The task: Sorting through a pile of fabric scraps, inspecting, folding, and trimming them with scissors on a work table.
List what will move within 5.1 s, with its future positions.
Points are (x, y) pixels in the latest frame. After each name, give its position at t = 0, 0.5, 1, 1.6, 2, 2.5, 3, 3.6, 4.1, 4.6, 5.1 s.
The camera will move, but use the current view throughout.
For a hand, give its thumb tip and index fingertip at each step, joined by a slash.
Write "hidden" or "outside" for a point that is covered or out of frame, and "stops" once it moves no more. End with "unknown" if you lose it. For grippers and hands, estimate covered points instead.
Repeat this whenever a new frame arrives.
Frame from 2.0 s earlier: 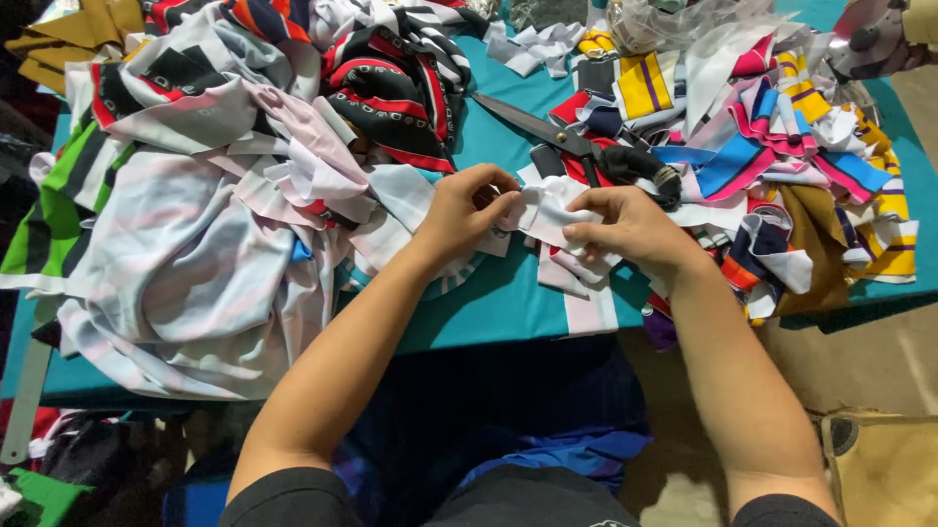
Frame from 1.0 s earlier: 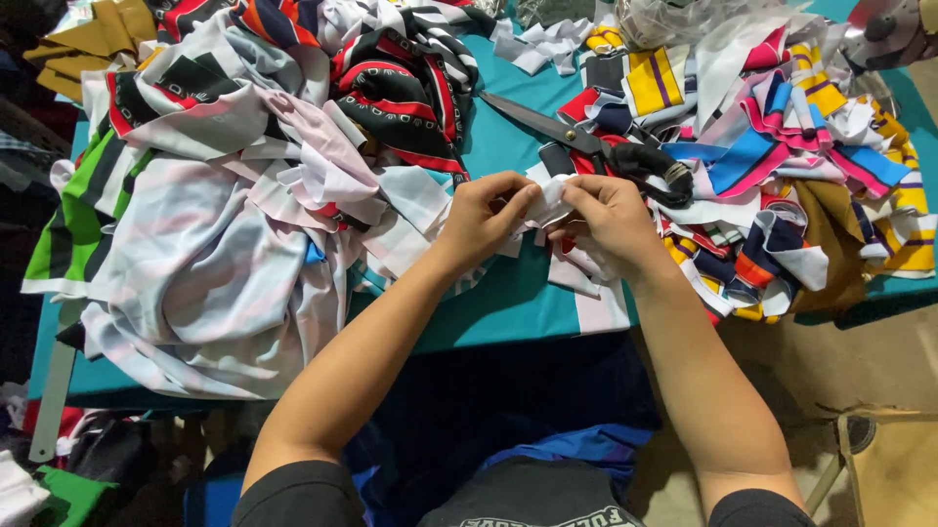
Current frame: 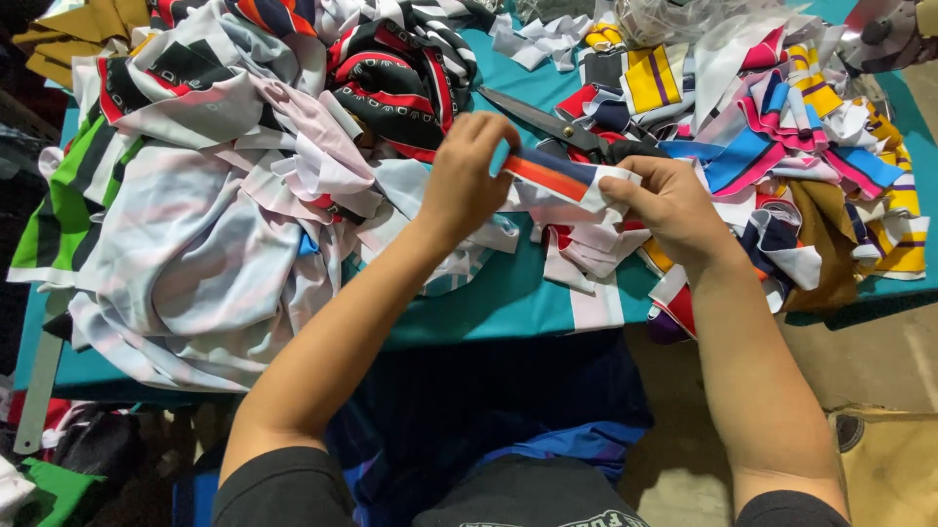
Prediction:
navy, orange and white striped fabric strip: (557, 181) (524, 157) (533, 183) (532, 187) (525, 190) (514, 197) (546, 208) (532, 217) (518, 201) (520, 210) (520, 210)
left hand: (504, 160)/(517, 144) (412, 142)/(438, 107) (425, 199)/(450, 147) (434, 172)/(440, 147) (429, 178)/(434, 159) (431, 179)/(431, 169) (465, 213)/(464, 196) (441, 197)/(438, 179) (430, 176)/(430, 161) (424, 357)/(425, 384) (348, 343)/(334, 328)
right hand: (599, 182)/(599, 190) (647, 174)/(659, 169) (642, 175)/(634, 177) (641, 183)/(631, 176) (640, 183)/(630, 180) (634, 189)/(621, 193) (621, 176)/(610, 179) (622, 197)/(612, 196) (615, 176)/(606, 178) (639, 277)/(636, 281) (682, 294)/(662, 271)

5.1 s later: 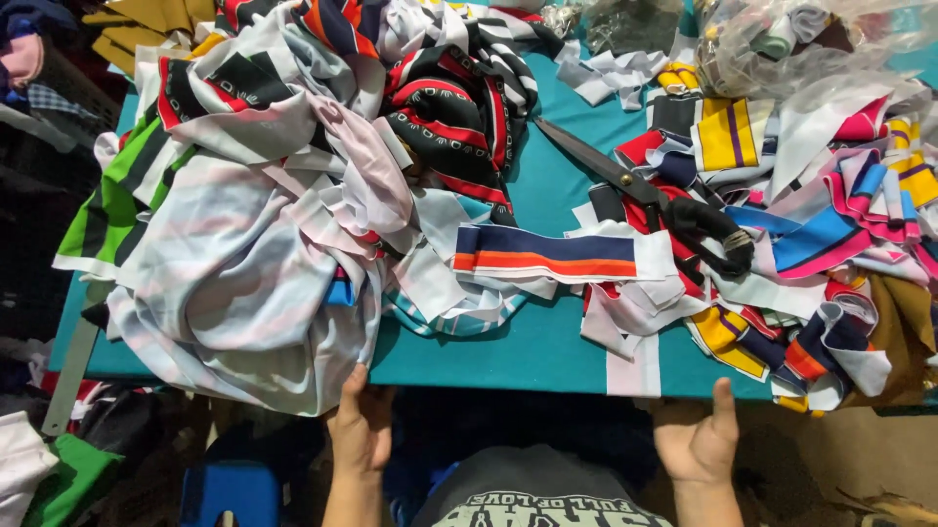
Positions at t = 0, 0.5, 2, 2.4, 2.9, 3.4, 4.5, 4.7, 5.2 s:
navy, orange and white striped fabric strip: (557, 256) (557, 256) (564, 227) (579, 205) (569, 195) (583, 189) (561, 217) (557, 213) (583, 196)
left hand: (363, 367)/(351, 346) (364, 363)/(349, 345) (533, 216)/(530, 205) (520, 194)/(534, 188) (517, 179)/(518, 171) (512, 185)/(509, 186) (560, 214)/(566, 187) (551, 202)/(556, 193) (550, 220)/(556, 213)
right hand: (723, 379)/(702, 340) (702, 372)/(704, 343) (617, 228)/(606, 221) (617, 186)/(608, 189) (632, 186)/(630, 174) (679, 168)/(673, 165) (573, 216)/(558, 195) (574, 213)/(557, 193) (606, 193)/(615, 139)

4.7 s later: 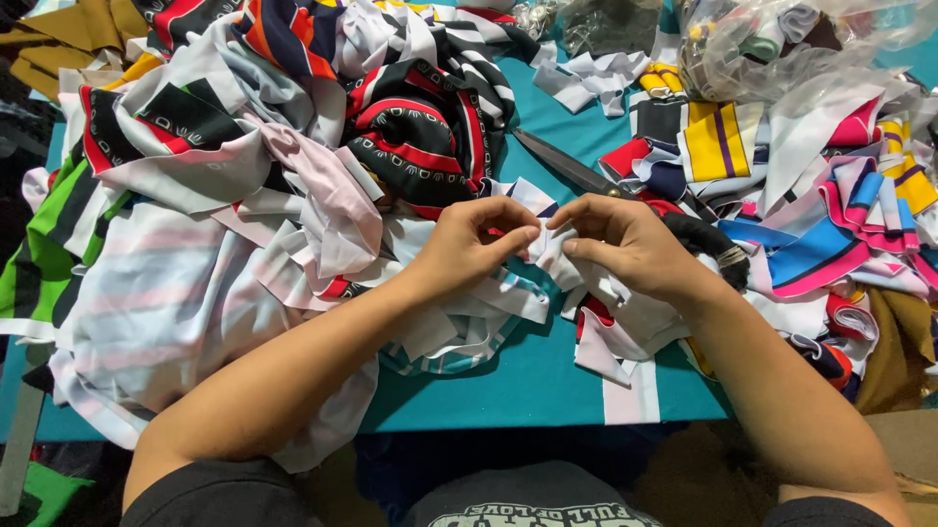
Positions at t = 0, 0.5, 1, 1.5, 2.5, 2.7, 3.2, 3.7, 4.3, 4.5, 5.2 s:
navy, orange and white striped fabric strip: (542, 242) (568, 220) (550, 230) (548, 238) (542, 251) (549, 247) (618, 210) (630, 177) (587, 167) (587, 163) (547, 239)
left hand: (536, 236)/(541, 225) (535, 249)/(541, 242) (542, 236)/(542, 224) (553, 249)/(549, 197) (546, 243)/(551, 236) (546, 245)/(548, 236) (540, 249)/(532, 252) (499, 236)/(500, 241) (472, 181)/(453, 140) (469, 175)/(461, 163) (538, 231)/(532, 201)
right hand: (561, 246)/(542, 226) (593, 220)/(600, 163) (569, 240)/(580, 175) (555, 258)/(550, 204) (560, 253)/(560, 235) (567, 241)/(565, 230) (724, 149)/(714, 145) (780, 123)/(786, 121) (726, 142)/(723, 140) (733, 135)/(732, 135) (574, 215)/(572, 216)

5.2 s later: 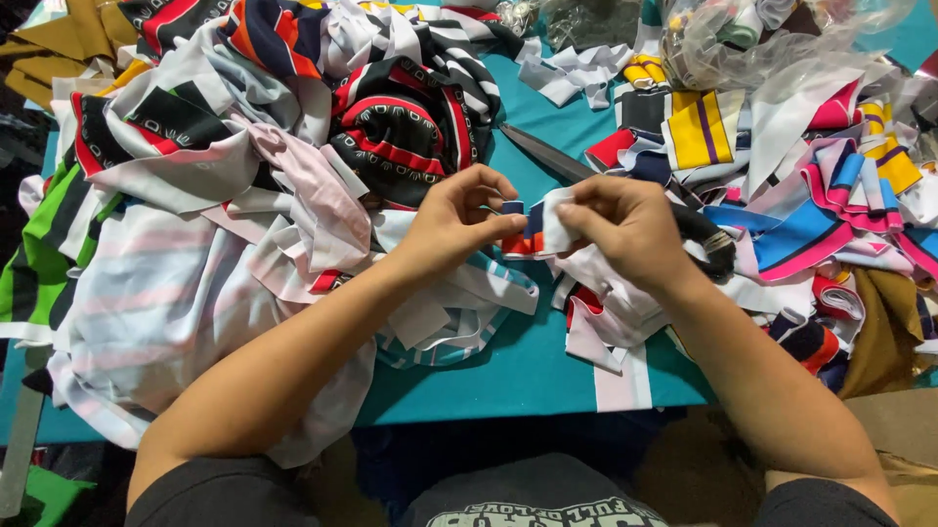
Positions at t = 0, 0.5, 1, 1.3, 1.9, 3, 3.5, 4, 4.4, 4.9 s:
navy, orange and white striped fabric strip: (532, 228) (531, 240) (530, 244) (531, 246) (531, 247) (560, 199) (546, 199) (543, 208) stops
left hand: (522, 221)/(516, 192) (529, 233)/(531, 204) (522, 228)/(524, 192) (533, 243)/(539, 225) (525, 236)/(528, 228) (511, 206)/(507, 194) (495, 199)/(492, 169) (507, 206)/(506, 178) (504, 202)/(507, 174) (496, 201)/(488, 174)
right hand: (557, 204)/(555, 205) (539, 226)/(536, 218) (535, 230)/(533, 216) (536, 231)/(535, 216) (538, 230)/(531, 220) (620, 171)/(626, 162) (598, 182)/(598, 178) (592, 189)/(592, 183) stops

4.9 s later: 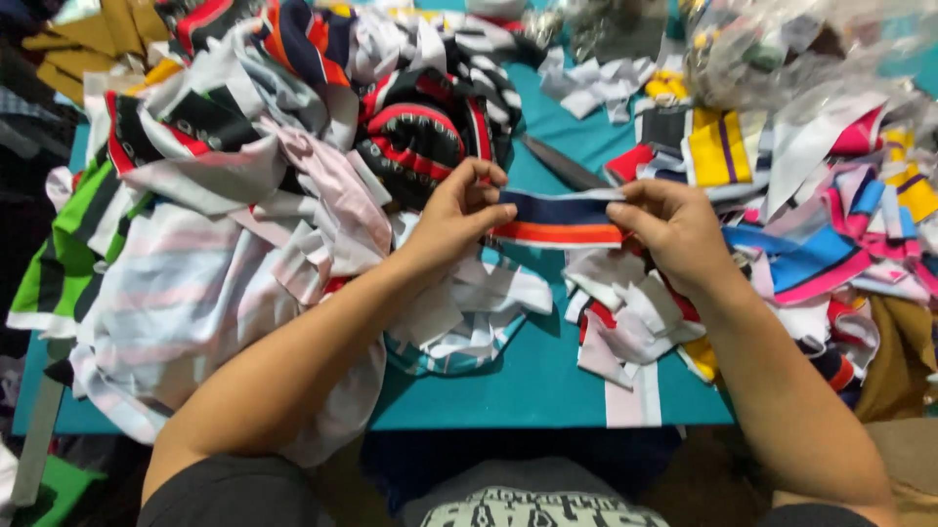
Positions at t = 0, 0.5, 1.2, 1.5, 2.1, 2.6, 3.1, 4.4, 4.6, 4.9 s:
navy, orange and white striped fabric strip: (558, 220) (565, 209) (582, 209) (578, 208) (553, 222) (552, 231) (572, 240) hidden hidden hidden
left hand: (514, 213)/(507, 185) (513, 199)/(503, 170) (564, 187)/(571, 147) (574, 211)/(574, 208) (553, 225)/(555, 205) (532, 200)/(551, 208) (569, 240)/(572, 205) unknown
right hand: (608, 207)/(611, 195) (613, 198)/(614, 193) (581, 200)/(584, 199) (592, 189)/(587, 183) (565, 222)/(560, 213) (572, 226)/(556, 218) (576, 246)/(566, 219) (797, 59)/(800, 61) (806, 62)/(812, 50) (761, 192)/(749, 134)

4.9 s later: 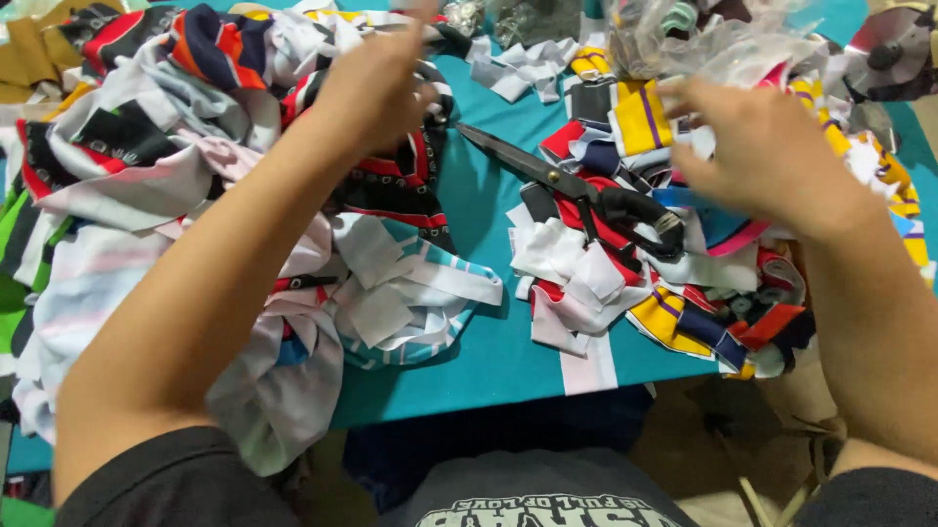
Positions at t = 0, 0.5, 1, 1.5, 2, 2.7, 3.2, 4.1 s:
large black-handled scissors: (572, 186) (559, 180) (571, 158) (624, 110) (706, 102) (689, 116) stops
turquoise white-striped fabric bunch: (410, 290) (407, 291) (311, 211) (205, 176) (189, 149) stops
red fabric strip with white backing: (604, 234) (604, 234) (604, 234) (604, 234) (604, 234) (604, 234) (632, 211) (446, 203)
left hand: (428, 92)/(418, 48) (348, 353)/(356, 275) (225, 194)/(229, 173) (82, 130)/(87, 120) (361, 143)/(366, 74) (546, 257)/(549, 250) (614, 231)/(594, 199) (451, 175)/(466, 152)
right hand: (676, 151)/(660, 97) (568, 214)/(572, 172) (580, 186)/(597, 159) (633, 140)/(636, 96) (712, 131)/(699, 74) (696, 129)/(684, 93) (686, 130)/(677, 97) (489, 218)/(476, 141)

